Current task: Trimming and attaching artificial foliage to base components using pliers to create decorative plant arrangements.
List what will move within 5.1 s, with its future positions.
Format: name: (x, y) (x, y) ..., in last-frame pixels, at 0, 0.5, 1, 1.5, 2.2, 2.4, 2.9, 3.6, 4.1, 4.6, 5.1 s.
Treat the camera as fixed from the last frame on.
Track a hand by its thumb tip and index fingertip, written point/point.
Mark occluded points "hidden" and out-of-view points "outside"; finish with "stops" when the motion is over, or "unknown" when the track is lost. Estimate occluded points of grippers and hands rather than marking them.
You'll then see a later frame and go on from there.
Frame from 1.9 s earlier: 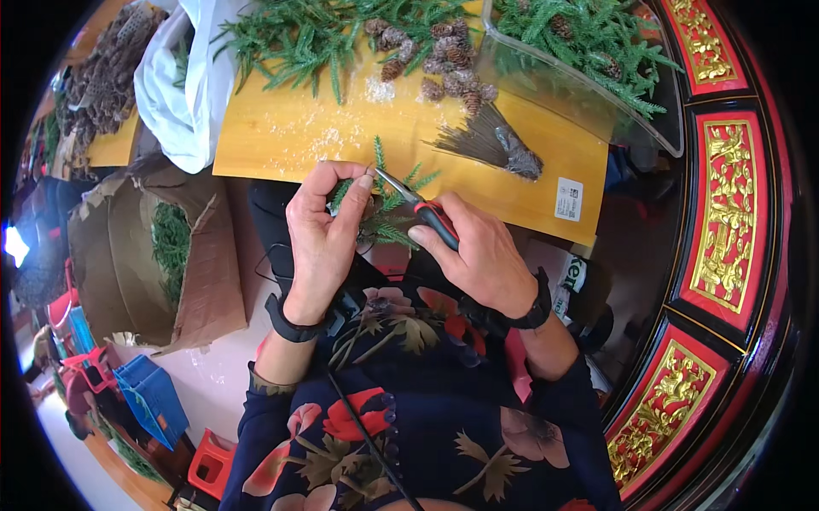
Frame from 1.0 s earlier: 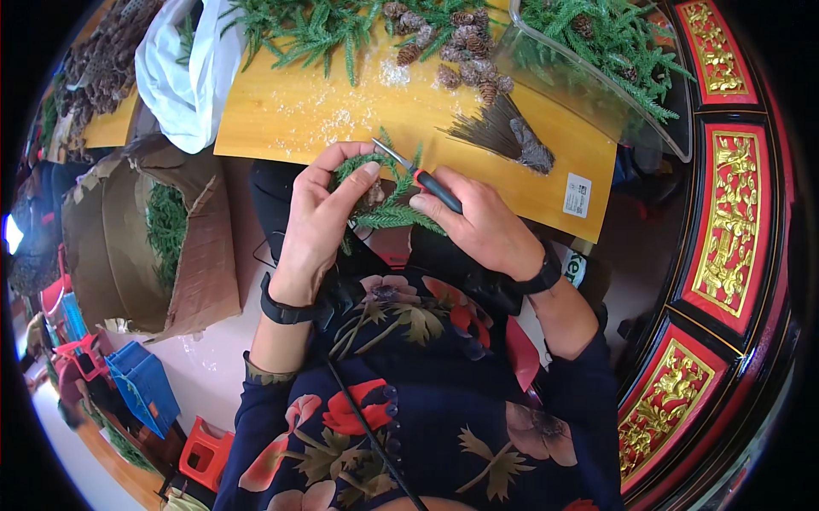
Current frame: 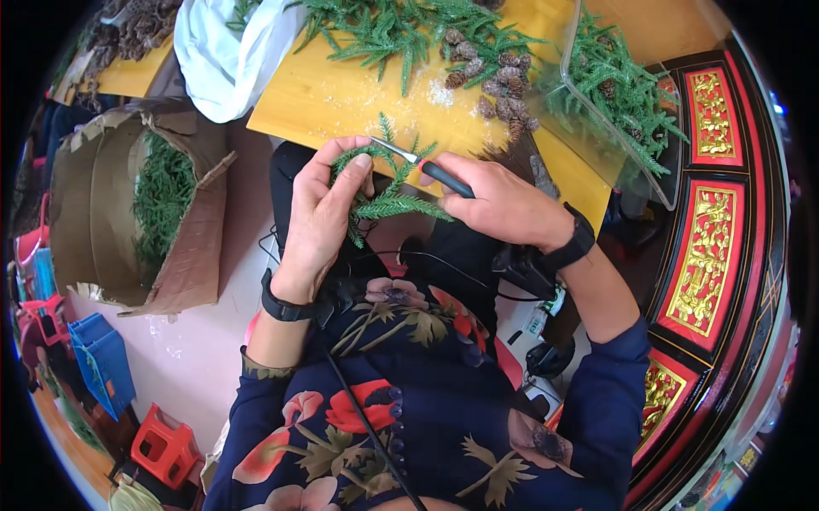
red and black needle-nose pliers: (421, 164) (427, 175) (420, 174) (418, 179) (683, 136) (682, 166) (585, 203) (587, 191) stops
green sprig with pine cone attached: (381, 185) (388, 200) (386, 193) (464, 190) (710, 111) hidden hidden hidden hidden hidden hidden
left hand: (366, 159)/(373, 143) (376, 168)/(386, 160) (373, 161)/(385, 151) (454, 176)/(458, 149) (459, 202)/(444, 146) (444, 205)/(434, 158) (511, 188)/(510, 159) (575, 170)/(574, 168) (574, 163)/(569, 158) (585, 170)/(584, 166) (583, 136)/(591, 132)
right hand: (447, 198)/(428, 172) (459, 216)/(435, 183) (440, 207)/(451, 198) (520, 211)/(524, 194) (711, 150)/(712, 150) (697, 181)/(701, 173) (608, 220)/(628, 212) (643, 222)/(659, 217) (615, 203)/(620, 198) (605, 190)/(613, 181) (627, 192)/(630, 187)

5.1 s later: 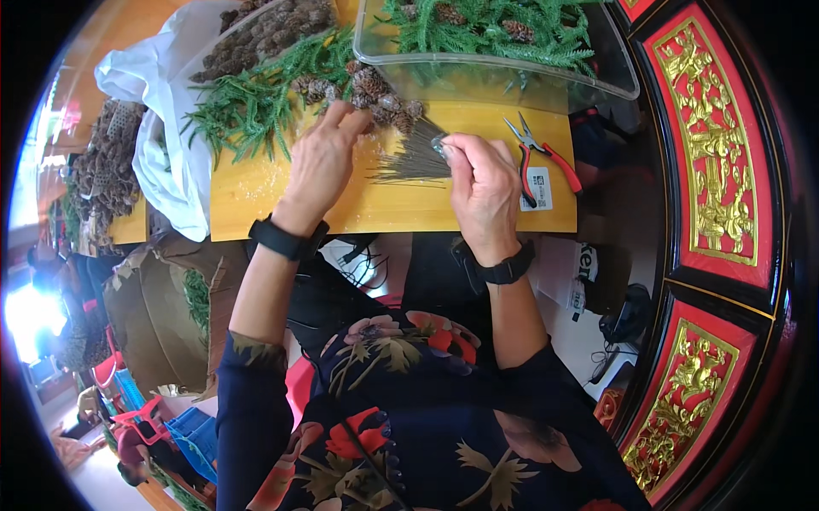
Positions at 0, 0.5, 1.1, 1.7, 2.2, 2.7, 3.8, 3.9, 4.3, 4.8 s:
small brown pine cone: (363, 125) (356, 162) (349, 190) (349, 200) (357, 208) (347, 224) (356, 224) (355, 223) (361, 227) (344, 242)
thin brown wire: (384, 161) (364, 167) (332, 199) (335, 205) (341, 211) (339, 225) (342, 226) (342, 223) (329, 228) (331, 239)
left hand: (360, 131)/(366, 119) (337, 169)/(336, 150) (311, 200)/(319, 177) (311, 208)/(321, 186) (320, 216)/(337, 195) (307, 230)/(332, 214) (324, 232)/(335, 206) (319, 231)/(330, 209) (323, 231)/(334, 216) (305, 239)/(321, 233)
right hand: (451, 150)/(450, 141) (387, 169)/(385, 159) (352, 202)/(346, 194) (353, 206)/(348, 202) (358, 214)/(352, 208) (360, 218)/(356, 216) (361, 218)/(356, 219) (363, 216)/(359, 217) (363, 220)/(361, 220) (360, 228)/(359, 217)

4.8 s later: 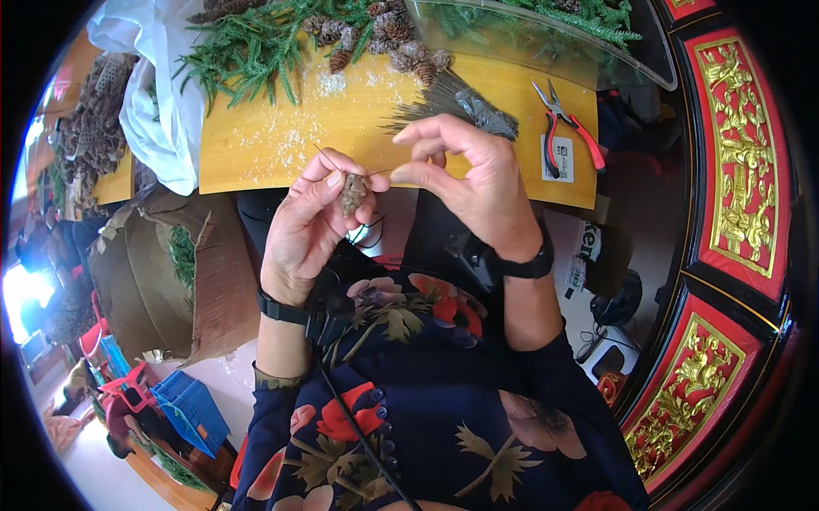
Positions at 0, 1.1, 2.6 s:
small brown pine cone: (352, 192) (382, 209) (376, 166)
left hand: (329, 173)/(350, 168) (379, 199)/(369, 180) (358, 173)/(374, 168)
right hand: (403, 164)/(404, 151) (380, 184)/(375, 181) (520, 418)/(520, 421)

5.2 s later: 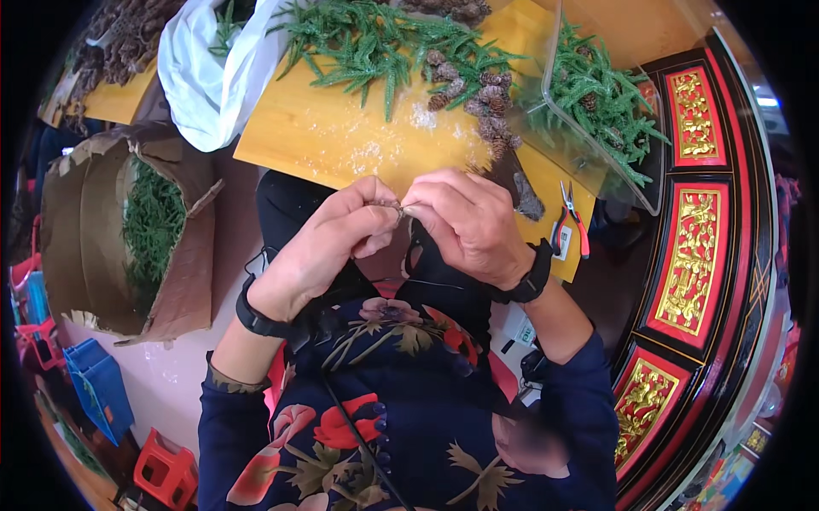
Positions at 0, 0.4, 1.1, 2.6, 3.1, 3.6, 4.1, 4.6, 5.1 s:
small brown pine cone: (390, 212) (423, 189) (477, 154) (568, 200) (571, 208) (559, 204) (584, 210) (569, 224) (562, 233)
thin brown wire: (402, 208) (434, 162) (499, 158) hidden hidden hidden hidden hidden hidden
green artificial fir sprig: hidden hidden hidden hidden (496, 53) (521, 115) (541, 145) (571, 167) (559, 203)
green artificial fir sprig: hidden hidden hidden hidden hidden (475, 103) (491, 112) (479, 122) (479, 122)
left hand: (394, 215)/(396, 212) (426, 168)/(425, 159) (488, 153)/(487, 158) (498, 92)/(488, 79) (494, 53)/(487, 41) (510, 111)/(512, 109) (535, 158)/(534, 153) (556, 170)/(556, 154) (548, 201)/(556, 189)
right hand: (418, 211)/(416, 201) (443, 167)/(442, 159) (505, 158)/(506, 144) (582, 190)/(571, 188) (584, 194)/(573, 193) (572, 192)/(560, 190) (596, 195)/(587, 191) (577, 207)/(568, 209) (566, 224)/(566, 224)

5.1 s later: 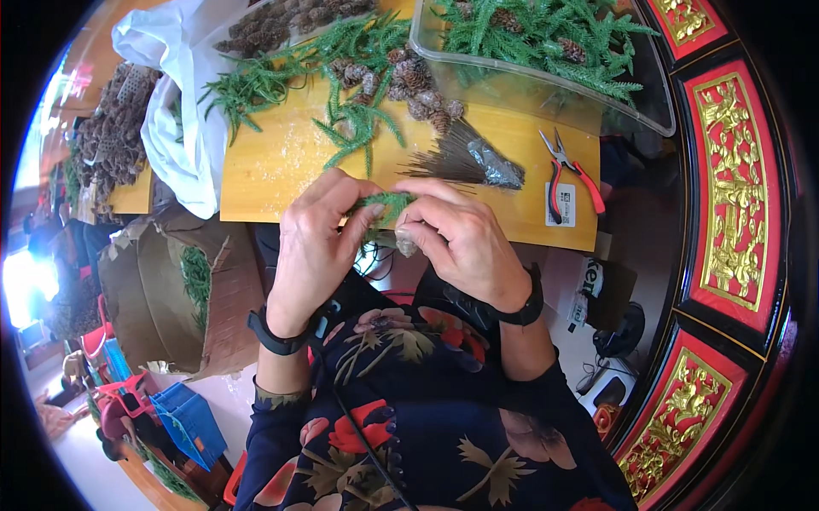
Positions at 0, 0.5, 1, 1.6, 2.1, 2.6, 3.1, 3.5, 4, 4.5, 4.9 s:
small brown pine cone: (407, 241) (378, 257) (390, 249) (415, 221) (418, 225) (425, 217) (413, 237) (418, 243) (424, 250) (420, 242) (418, 236)
green artificial fir sprig: (386, 204) (355, 192) (374, 182) (401, 179) (403, 191) (399, 200) (397, 193) (408, 193) (412, 202) (422, 201) (416, 196)
left hand: (367, 209)/(375, 189) (349, 195)/(346, 180) (361, 195)/(369, 180) (379, 197)/(384, 182) (384, 200)/(383, 185) (386, 205)/(383, 200) (383, 206)/(372, 196) (399, 208)/(385, 204) (398, 213)/(389, 211) (405, 212)/(395, 208) (392, 205)/(399, 209)
right hand: (412, 226)/(412, 226) (382, 251)/(385, 248) (398, 234)/(399, 231) (427, 201)/(436, 199) (430, 206)/(438, 202) (438, 196)/(443, 190) (421, 216)/(430, 213) (429, 216)/(438, 214) (431, 225)/(440, 223) (432, 222)/(442, 217) (423, 216)/(433, 210)

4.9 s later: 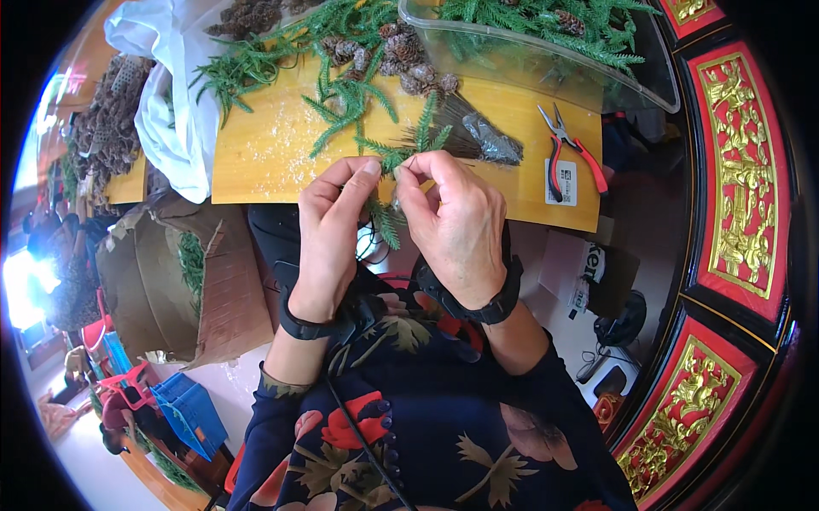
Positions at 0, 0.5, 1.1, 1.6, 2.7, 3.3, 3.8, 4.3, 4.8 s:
small brown pine cone: (399, 199) (387, 174) hidden hidden hidden hidden (357, 193) (352, 192) (360, 186)
green artificial fir sprig: (397, 156) (371, 146) (378, 154) (363, 152) (367, 166) (358, 159) stops
left hand: (371, 166)/(380, 171) (344, 159)/(354, 152) (355, 172)/(360, 164) (370, 173)/(354, 170) (376, 191)/(373, 175) (369, 193)/(366, 176) (351, 191)/(343, 178) (338, 183)/(334, 175) (336, 177)/(336, 174)
right hand: (405, 177)/(416, 170) (389, 182)/(393, 162) (386, 184)/(384, 172) (381, 180)/(405, 186) (389, 173)/(381, 163) (390, 169)/(388, 166) (385, 178)/(386, 169) (358, 213)/(361, 158) (362, 200)/(366, 171)

